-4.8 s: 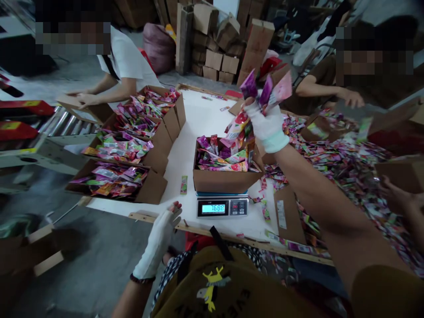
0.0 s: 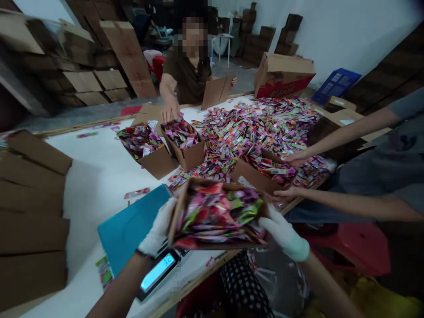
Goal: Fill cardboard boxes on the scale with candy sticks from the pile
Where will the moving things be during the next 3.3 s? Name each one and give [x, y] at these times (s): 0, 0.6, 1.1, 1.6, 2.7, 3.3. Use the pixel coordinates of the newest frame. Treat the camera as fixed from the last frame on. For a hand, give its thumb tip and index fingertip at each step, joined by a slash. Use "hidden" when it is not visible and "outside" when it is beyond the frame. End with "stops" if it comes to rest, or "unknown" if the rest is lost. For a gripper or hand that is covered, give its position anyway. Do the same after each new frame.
open cardboard box of candy sticks: [220, 215] [169, 236] [91, 270] stops
handful of pink and green candy sticks: hidden hidden hidden hidden outside [81, 254]
right hand: [259, 219]/[252, 210] [180, 204]/[188, 195] unknown

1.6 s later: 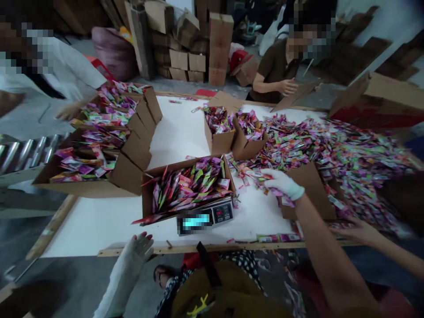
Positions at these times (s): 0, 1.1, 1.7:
handful of pink and green candy sticks: hidden [218, 247] [209, 173]
left hand: [138, 237]/[145, 234] [194, 264]/[203, 264] [159, 202]/[162, 195]

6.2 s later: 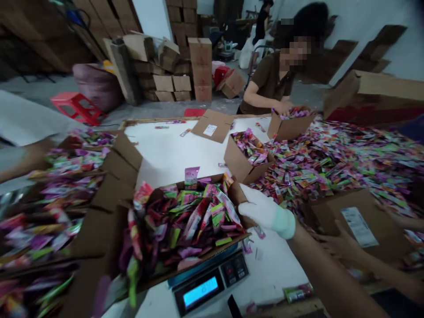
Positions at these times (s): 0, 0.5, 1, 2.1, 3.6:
open cardboard box of candy sticks: [180, 228] [187, 251] stops
right hand: [239, 208]/[227, 191] [251, 232]/[248, 194] [204, 262]/[194, 215] unknown

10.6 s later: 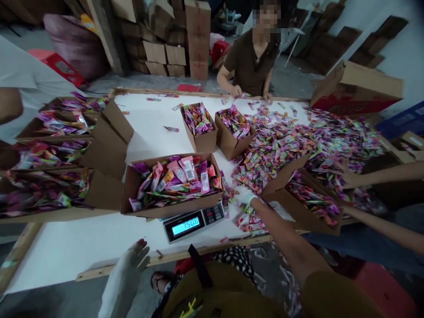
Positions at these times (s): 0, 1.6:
right hand: [234, 194]/[233, 193] [251, 190]/[248, 186]

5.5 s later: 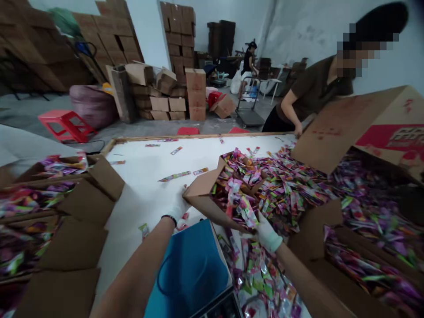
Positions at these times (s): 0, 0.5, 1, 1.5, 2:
open cardboard box of candy sticks: [224, 194] [191, 260] [166, 314] stops
right hand: [247, 222]/[249, 209] [245, 244]/[236, 219] [243, 278]/[237, 230] outside/[172, 286] [195, 316]/[179, 297]

